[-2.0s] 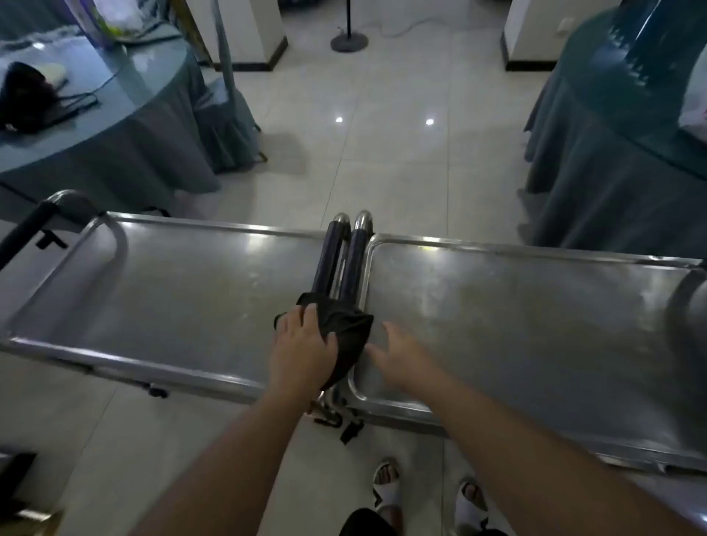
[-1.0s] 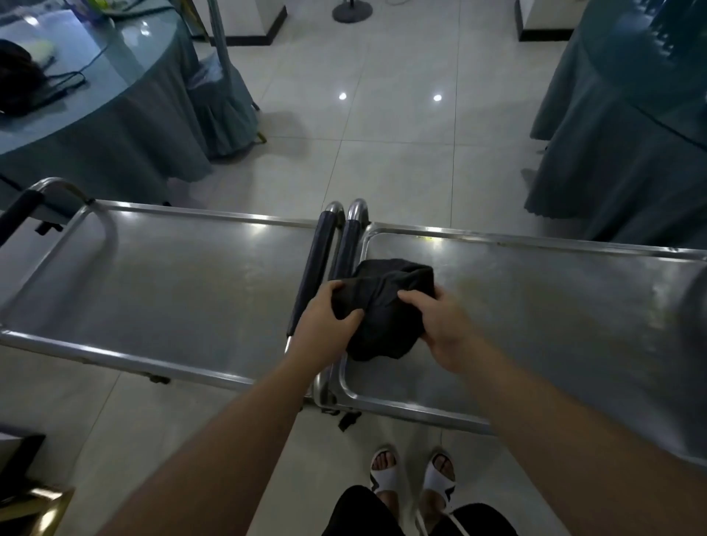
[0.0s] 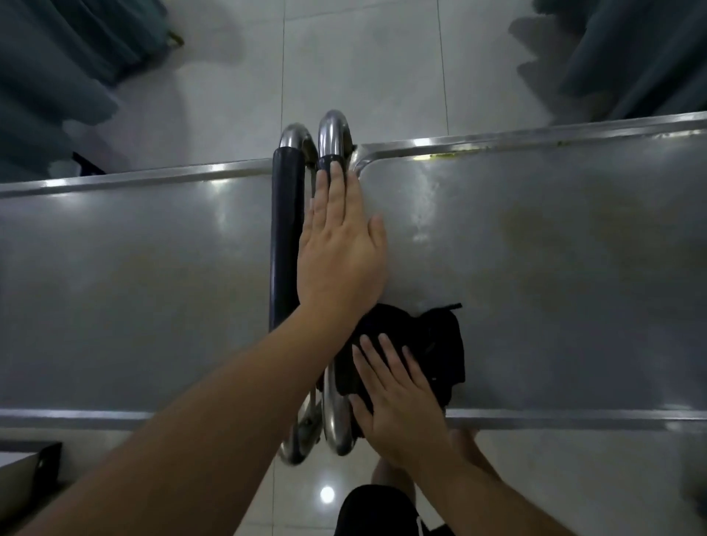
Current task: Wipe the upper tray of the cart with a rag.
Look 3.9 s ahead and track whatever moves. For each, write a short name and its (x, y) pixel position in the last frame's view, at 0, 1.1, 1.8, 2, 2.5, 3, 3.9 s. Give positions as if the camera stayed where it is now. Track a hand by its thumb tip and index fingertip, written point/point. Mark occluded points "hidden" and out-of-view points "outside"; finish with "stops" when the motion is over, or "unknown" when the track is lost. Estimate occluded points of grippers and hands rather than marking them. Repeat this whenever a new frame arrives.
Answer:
dark cleaning rag: (404, 354) (446, 322) (455, 192) (456, 174) (522, 352) (541, 232) (615, 369)
right hand: (354, 393)/(360, 347) (409, 346)/(409, 302) (417, 216)/(420, 179) (419, 196)/(419, 160) (483, 375)/(484, 329) (499, 253)/(497, 216) (575, 395)/(569, 346)

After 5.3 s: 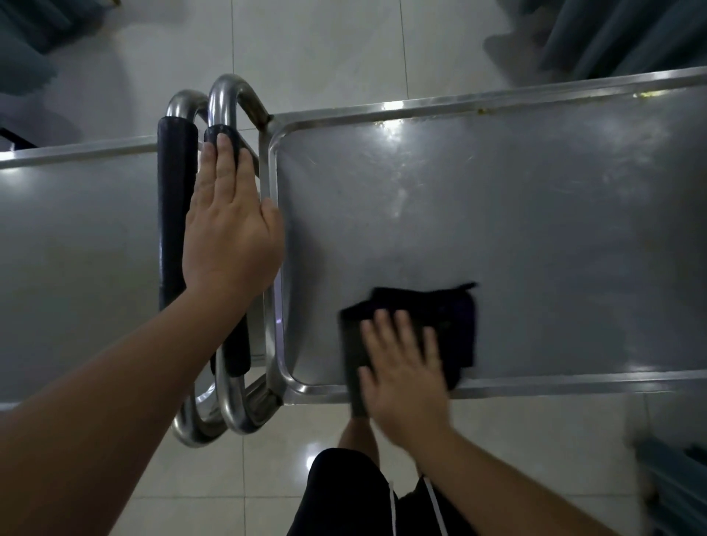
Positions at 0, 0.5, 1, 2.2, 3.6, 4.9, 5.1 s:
dark cleaning rag: (408, 343) (409, 306) (494, 253) (351, 207) (306, 171) (519, 338) (583, 335)
left hand: (262, 194)/(232, 146) (262, 195)/(234, 146) (262, 194)/(232, 146) (273, 193)/(238, 145) (272, 195)/(242, 148) (410, 282)/(392, 243) (447, 286)/(424, 252)
right hand: (367, 367)/(375, 320) (381, 330)/(376, 285) (445, 251)/(470, 215) (304, 215)/(318, 177) (263, 196)/(263, 153) (478, 352)/(485, 305) (541, 351)/(545, 302)

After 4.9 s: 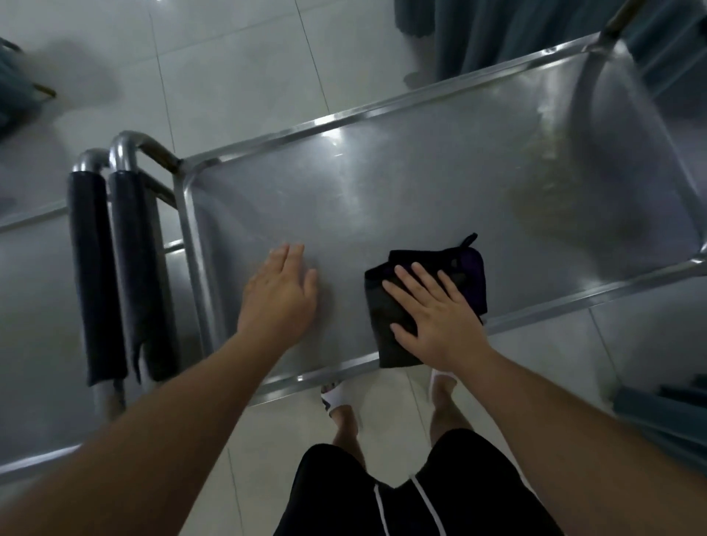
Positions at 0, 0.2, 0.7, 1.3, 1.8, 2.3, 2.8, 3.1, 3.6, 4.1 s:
dark cleaning rag: (425, 302) (477, 287) (606, 248) (589, 242) (421, 231) (613, 154) (434, 183) (559, 117) (397, 152) (440, 114)
left hand: (311, 269)/(296, 242) (347, 268)/(326, 245) (398, 240)/(374, 219) (348, 229)/(322, 206) (346, 232)/(323, 209) stops
right hand: (395, 322)/(392, 280) (447, 309)/(442, 266) (570, 264)/(568, 221) (549, 243)/(572, 210) (406, 258)/(388, 221) (573, 151)/(597, 125) (426, 214)/(401, 184) (520, 131)/(525, 97) (365, 163)/(369, 127) (424, 135)/(404, 103)

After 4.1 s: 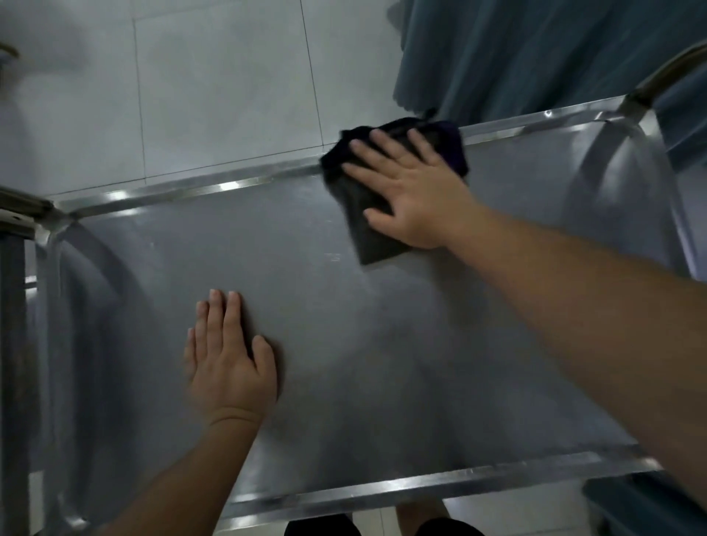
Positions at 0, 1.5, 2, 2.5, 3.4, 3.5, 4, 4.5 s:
dark cleaning rag: (393, 186) (661, 385) (608, 303) (561, 221) (446, 186) (447, 203) (439, 432) (351, 216)
left hand: (254, 338)/(225, 295) (329, 325)/(306, 284) (329, 328)/(305, 284) (330, 330)/(307, 285) (333, 328)/(306, 283) (332, 328)/(307, 283) (244, 348)/(229, 307) (228, 349)/(207, 308)
right hand: (368, 212)/(350, 163) (615, 391)/(632, 334) (550, 315)/(559, 264) (509, 234)/(518, 186) (398, 196)/(409, 147) (400, 216)/(410, 167) (397, 454)/(402, 393) (305, 229)/(317, 181)

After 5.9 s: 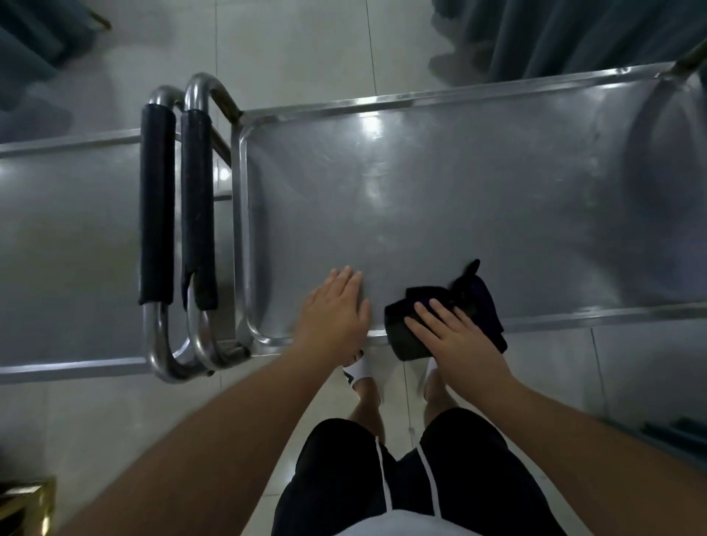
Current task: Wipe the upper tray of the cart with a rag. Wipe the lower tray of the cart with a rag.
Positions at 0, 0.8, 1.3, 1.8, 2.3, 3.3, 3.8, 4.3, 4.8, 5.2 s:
dark cleaning rag: (446, 318) (436, 408) (379, 415) (352, 365) (329, 305) (381, 304) (311, 282) (386, 276) (312, 289) (326, 317)
left hand: (366, 297)/(356, 268) (364, 428)/(351, 395) (316, 447)/(307, 414) (290, 400)/(285, 382) (284, 335)/(273, 329) (278, 327)/(279, 328) (277, 325)/(275, 331) (278, 326)/(275, 331) stops
right hand: (437, 351)/(410, 314) (454, 420)/(432, 406) (392, 431)/(379, 411) (364, 382)/(359, 365) (333, 312)/(335, 297) (358, 301)/(363, 282) (288, 284)/(299, 262) (361, 272)/(375, 256) (283, 297)/(284, 273) (302, 330)/(296, 308)

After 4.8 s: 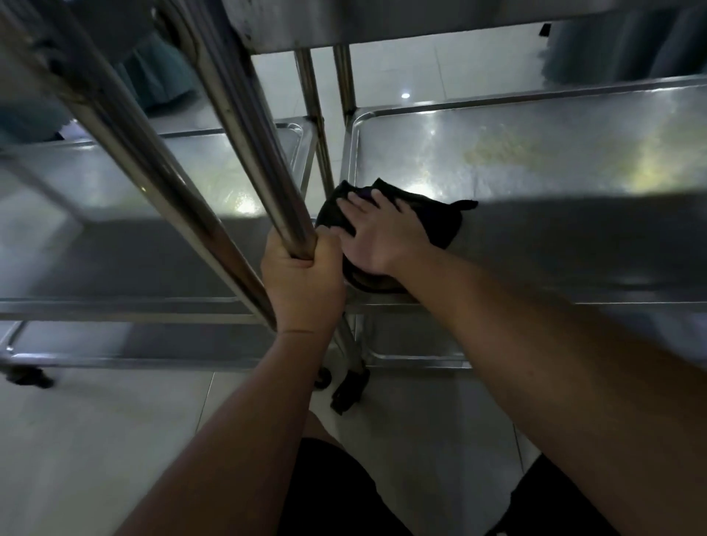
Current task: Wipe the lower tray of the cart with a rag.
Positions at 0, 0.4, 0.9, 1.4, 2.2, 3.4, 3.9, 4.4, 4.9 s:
dark cleaning rag: (387, 227) (414, 267) (507, 280) (655, 279) outside outside outside outside (658, 208)
left hand: (317, 227)/(317, 240) (321, 229)/(317, 241) (372, 323)/(341, 316) (573, 269)/(543, 244) (652, 275)/(597, 232) (647, 280)/(594, 242) (636, 278)/(588, 242) (653, 277)/(596, 239) (593, 257)/(559, 226)
right hand: (333, 223)/(340, 196) (363, 281)/(355, 250) (461, 299)/(442, 264) (612, 295)/(571, 264) outside outside outside outside (594, 192)/(620, 167)

